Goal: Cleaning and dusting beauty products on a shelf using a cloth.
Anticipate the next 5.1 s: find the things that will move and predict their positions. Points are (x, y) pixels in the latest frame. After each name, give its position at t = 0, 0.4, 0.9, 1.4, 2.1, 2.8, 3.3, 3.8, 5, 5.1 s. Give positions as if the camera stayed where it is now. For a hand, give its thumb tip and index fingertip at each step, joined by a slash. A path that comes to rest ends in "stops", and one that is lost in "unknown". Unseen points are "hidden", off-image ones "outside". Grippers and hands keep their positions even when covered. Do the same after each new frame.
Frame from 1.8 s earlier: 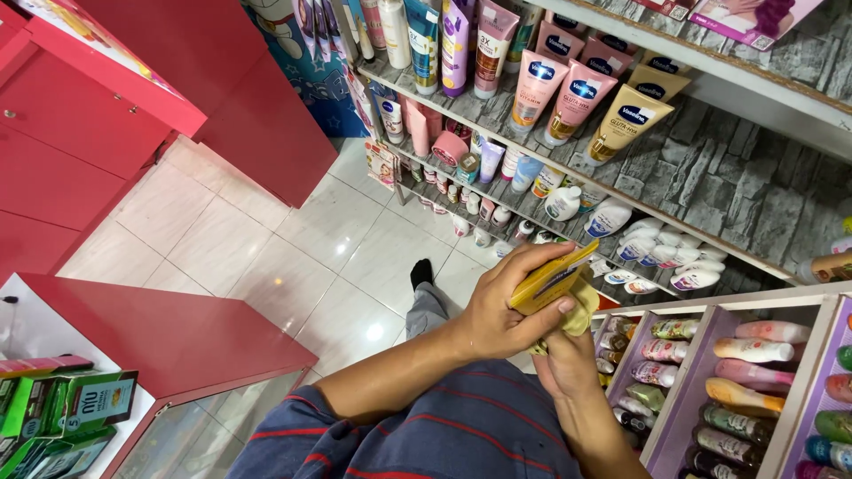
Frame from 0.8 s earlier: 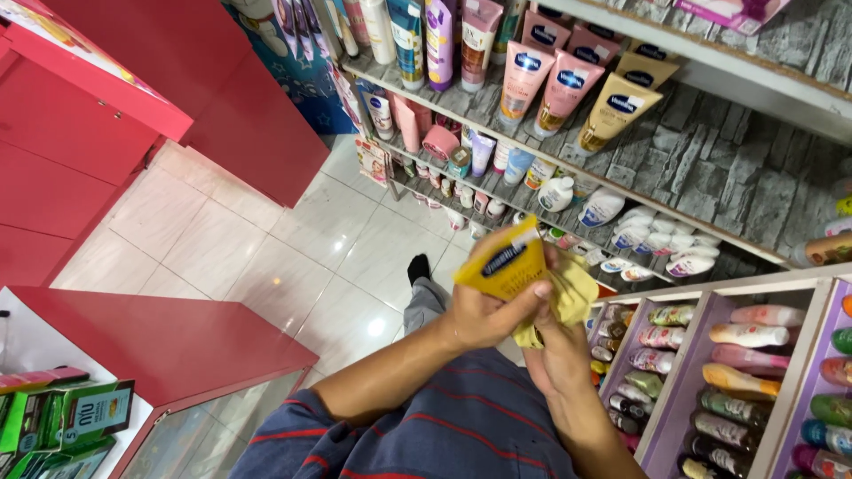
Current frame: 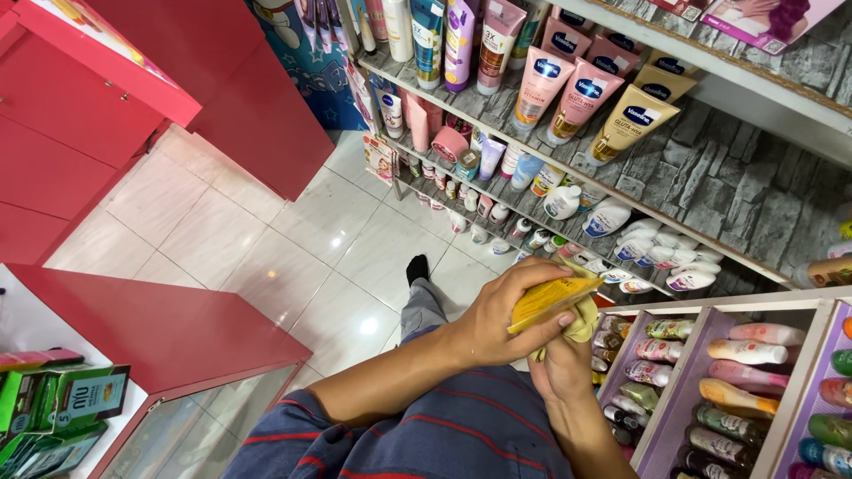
yellow Vaseline tube: (549, 306) (531, 289) (518, 288) (480, 275) (464, 258) (544, 261) (524, 251) (512, 233) (505, 225) (501, 223)
yellow cleaning cloth: (580, 319) (569, 308) (552, 311) (522, 298) (517, 279) (574, 308) (581, 307) (553, 315) (567, 299) (552, 311)
left hand: (572, 315)/(568, 269) (551, 304)/(542, 252) (537, 305)/(524, 254) (500, 292)/(482, 243) (486, 271)/(469, 228) (567, 290)/(581, 242) (552, 275)/(557, 252) (544, 258)/(543, 235) (542, 248)/(535, 205) (541, 248)/(534, 207)
right hand: (537, 319)/(546, 284) (534, 313)/(542, 281) (514, 315)/(521, 285) (483, 303)/(488, 276) (486, 283)/(491, 264) (551, 321)/(559, 273) (548, 309)/(581, 293) (546, 306)/(573, 300) (516, 302)/(560, 274) (538, 297)/(565, 282)

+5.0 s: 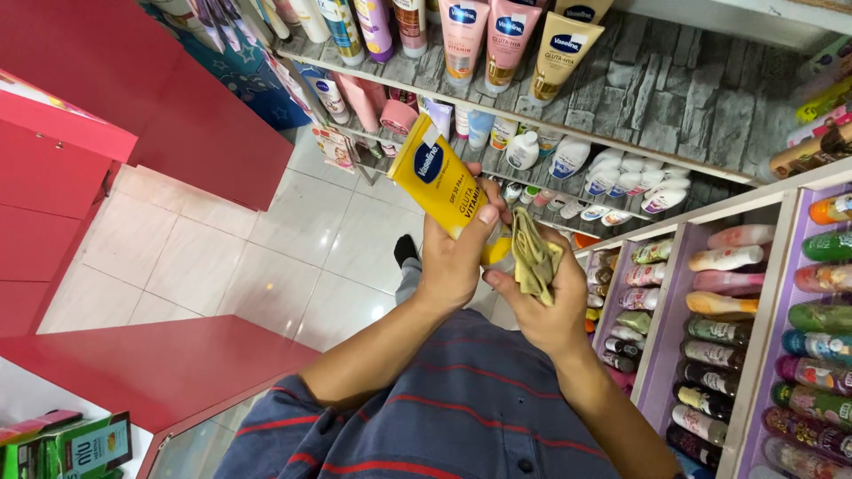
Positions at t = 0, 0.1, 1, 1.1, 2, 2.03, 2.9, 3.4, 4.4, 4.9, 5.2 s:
yellow Vaseline tube: (451, 194) (446, 194) (469, 205) (485, 211) (463, 204) (462, 204) (501, 223) (493, 228) (518, 235) (515, 237) (526, 256)
yellow cleaning cloth: (532, 255) (519, 271) (554, 252) (555, 244) (488, 310) (489, 314) (543, 250) (523, 319) (528, 291) (533, 306) (618, 242)
left hand: (493, 209)/(478, 167) (491, 210)/(477, 168) (451, 211)/(475, 162) (480, 231)/(485, 178) (444, 179)/(467, 175) (439, 179)/(466, 177) (496, 213)/(511, 214) (460, 211)/(488, 182) (475, 221)/(527, 195) (478, 224)/(511, 196) (499, 238)/(529, 224)
right hand: (484, 271)/(520, 231) (502, 260)/(526, 238) (504, 270)/(543, 229) (503, 270)/(551, 218) (490, 297)/(478, 278) (495, 297)/(483, 279) (530, 236)/(535, 208) (501, 309)/(510, 272) (511, 287)/(527, 259) (510, 290)/(527, 268) (601, 229)/(615, 219)

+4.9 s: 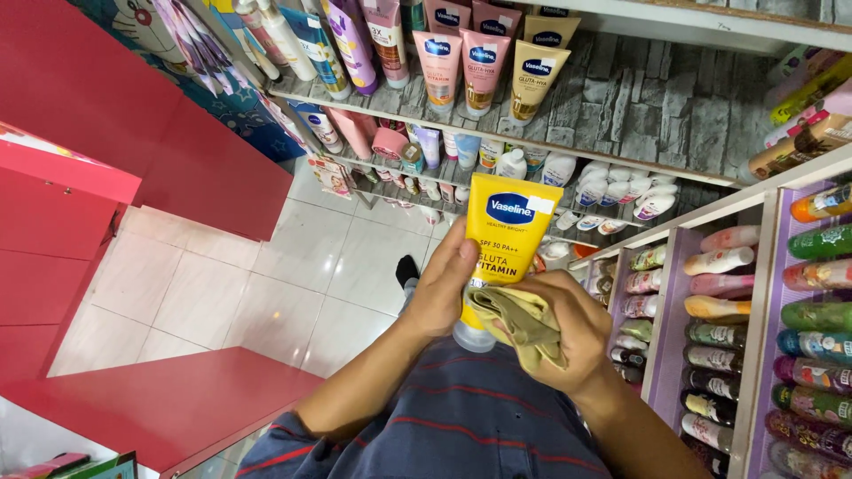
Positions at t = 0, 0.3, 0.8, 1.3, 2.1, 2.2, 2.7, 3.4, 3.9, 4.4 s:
yellow Vaseline tube: (501, 255) (513, 274) (552, 227) (613, 140) (648, 86) (646, 81) (634, 92) (628, 88) (628, 74) (616, 59)
yellow cleaning cloth: (519, 323) (597, 256) (582, 295) (652, 322) (673, 316) (684, 316) (685, 329) (691, 331) stops
left hand: (463, 245)/(495, 217) (486, 258)/(514, 243) (554, 232)/(550, 213) (615, 139)/(612, 129) (648, 84)/(639, 72) (651, 81)/(636, 66) (629, 142)/(603, 98) (635, 168)/(627, 115) (636, 154)/(626, 104) (635, 130)/(618, 84)
right hand: (496, 308)/(512, 285) (579, 245)/(594, 234) (564, 284)/(575, 292) (643, 303)/(641, 310) (666, 310)/(667, 302) (678, 308)/(680, 292) (679, 321)/(681, 309) (684, 322)/(687, 306) (681, 328)/(685, 316) (684, 328)/(687, 316)

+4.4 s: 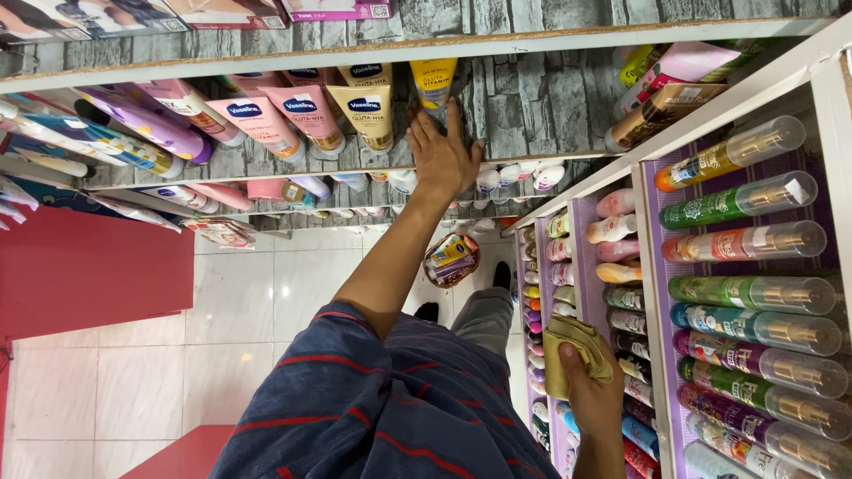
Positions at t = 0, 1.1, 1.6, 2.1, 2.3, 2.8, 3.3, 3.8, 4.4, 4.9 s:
left hand: (477, 143)/(445, 103) (482, 123)/(440, 89) (478, 120)/(438, 82) (473, 120)/(438, 83) (475, 119)/(438, 82) (473, 118)/(439, 83) (472, 120)/(440, 87) (471, 122)/(435, 93) (473, 122)/(437, 80) (474, 124)/(438, 82)

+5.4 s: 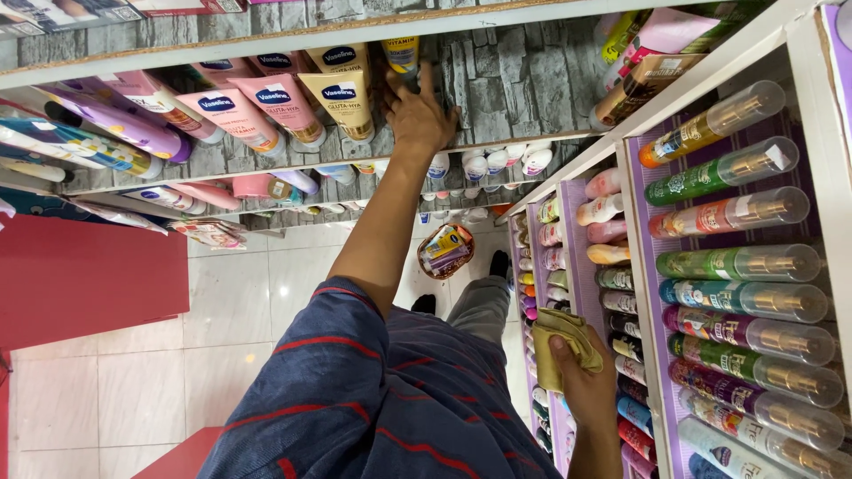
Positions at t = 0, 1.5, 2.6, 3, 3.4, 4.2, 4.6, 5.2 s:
yellow cleaning cloth: (563, 345) (514, 348) (489, 332) (475, 279) (474, 260) (461, 263) (472, 261) (475, 327)
yellow Vaseline tube: (443, 243) (443, 243) (443, 243) (443, 243) (443, 243) (435, 264) (434, 278) (419, 331)
left hand: (454, 109)/(420, 60) (421, 274)/(400, 230) (400, 316)/(378, 283) (413, 288)/(403, 264) (431, 276)/(428, 264) (436, 282)/(429, 266) (438, 292)/(433, 276) (422, 342)/(422, 328)
right hand: (556, 341)/(556, 326) (505, 347)/(510, 323) (484, 328)/(491, 318) (474, 273)/(481, 272) (474, 254)/(478, 255) (459, 256)/(464, 259) (474, 258)/(480, 258) (475, 319)/(483, 319)

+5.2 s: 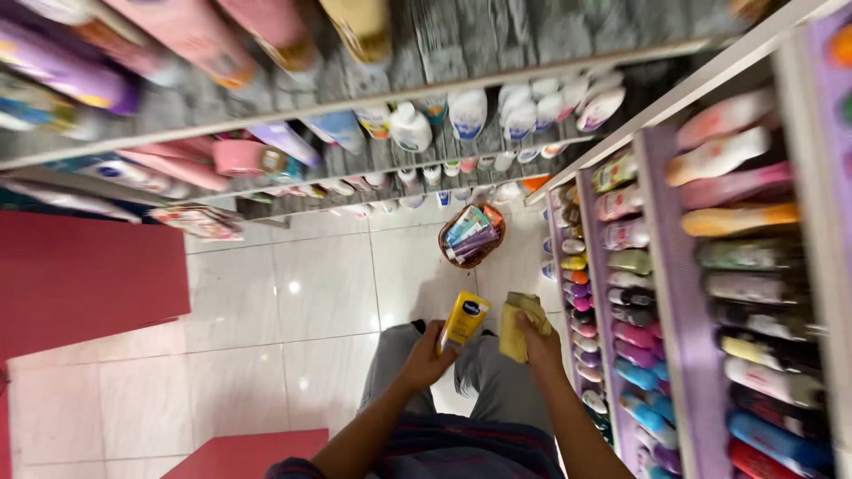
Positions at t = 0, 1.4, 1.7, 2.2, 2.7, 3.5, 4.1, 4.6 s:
yellow cleaning cloth: (520, 325) outside outside outside outside outside outside outside
left hand: (456, 346)/(453, 328) outside/(441, 371) (337, 457)/(375, 339) outside/(343, 409) outside/(346, 418) outside/(241, 446) outside/(233, 364) outside/(239, 352)
right hand: (521, 314)/(529, 315) outside outside outside outside outside outside outside

